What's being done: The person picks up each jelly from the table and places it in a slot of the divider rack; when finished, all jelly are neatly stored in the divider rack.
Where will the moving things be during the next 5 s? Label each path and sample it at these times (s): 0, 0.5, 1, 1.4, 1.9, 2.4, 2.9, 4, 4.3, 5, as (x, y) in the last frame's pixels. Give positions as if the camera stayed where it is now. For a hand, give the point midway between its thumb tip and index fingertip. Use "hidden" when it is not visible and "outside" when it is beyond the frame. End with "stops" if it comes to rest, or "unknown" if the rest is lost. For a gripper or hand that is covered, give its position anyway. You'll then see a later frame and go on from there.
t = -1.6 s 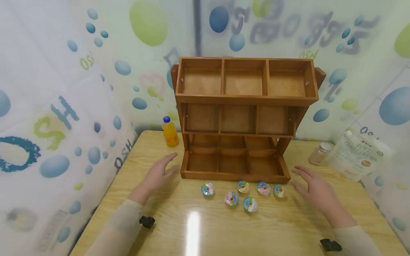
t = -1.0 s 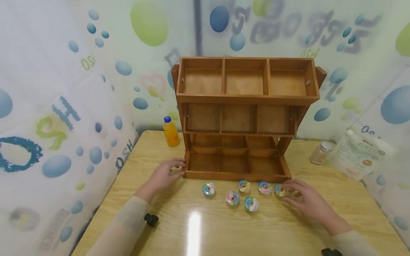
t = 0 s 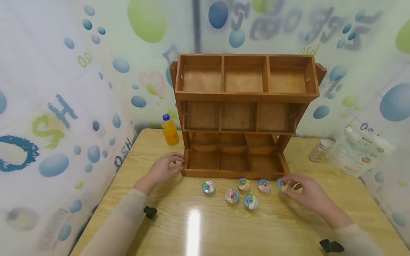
yellow jelly cup: (283, 184) (238, 171) (207, 158) (197, 156) stops
right hand: (277, 187) (234, 174) (202, 161) (192, 157) (190, 157) (191, 158) (210, 162) (259, 185) (262, 187) (259, 185)

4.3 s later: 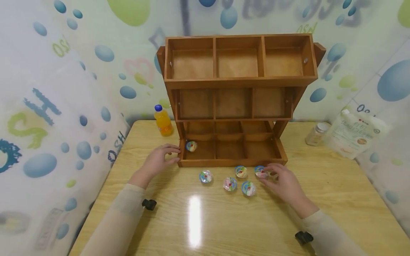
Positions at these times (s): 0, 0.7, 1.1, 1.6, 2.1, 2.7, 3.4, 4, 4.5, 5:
pink jelly cup: (261, 171) (261, 171) (252, 163) (215, 151) (204, 149) stops
right hand: (259, 176) (256, 174) (247, 165) (210, 155) (200, 152) (199, 153) (211, 155) (238, 171) (245, 189) (245, 193)

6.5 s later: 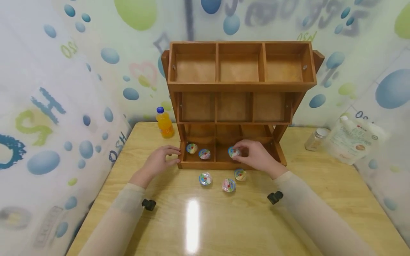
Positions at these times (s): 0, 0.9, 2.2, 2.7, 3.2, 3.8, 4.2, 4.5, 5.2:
pink and white jelly cup: (234, 152) (222, 147) stops
yellow jelly cup: (240, 174) (240, 174) (240, 174) (241, 175) (242, 160) (234, 152) stops
right hand: (229, 155) (218, 148) (237, 177) (236, 179) (236, 165) (229, 155) (230, 157) (231, 156) (226, 187)

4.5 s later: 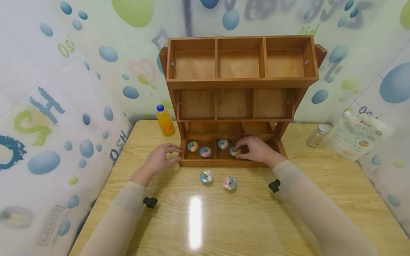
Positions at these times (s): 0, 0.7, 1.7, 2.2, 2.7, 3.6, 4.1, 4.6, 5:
pink jelly cup: (229, 183) (229, 183) (230, 184) (241, 167) (256, 144) stops
right hand: (232, 154) (227, 185) (226, 187) (237, 171) (250, 147) (250, 145) (227, 154) (205, 174) (203, 179)

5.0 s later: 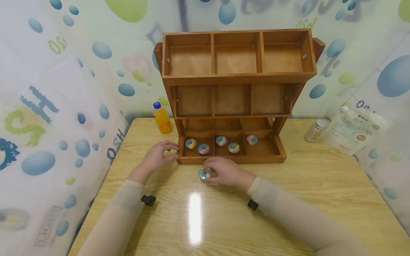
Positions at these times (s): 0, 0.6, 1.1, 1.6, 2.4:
green and white jelly cup: (204, 174) (204, 175) (218, 164) (241, 151) (264, 146)
right hand: (201, 177) (201, 178) (214, 169) (236, 155) (261, 148)

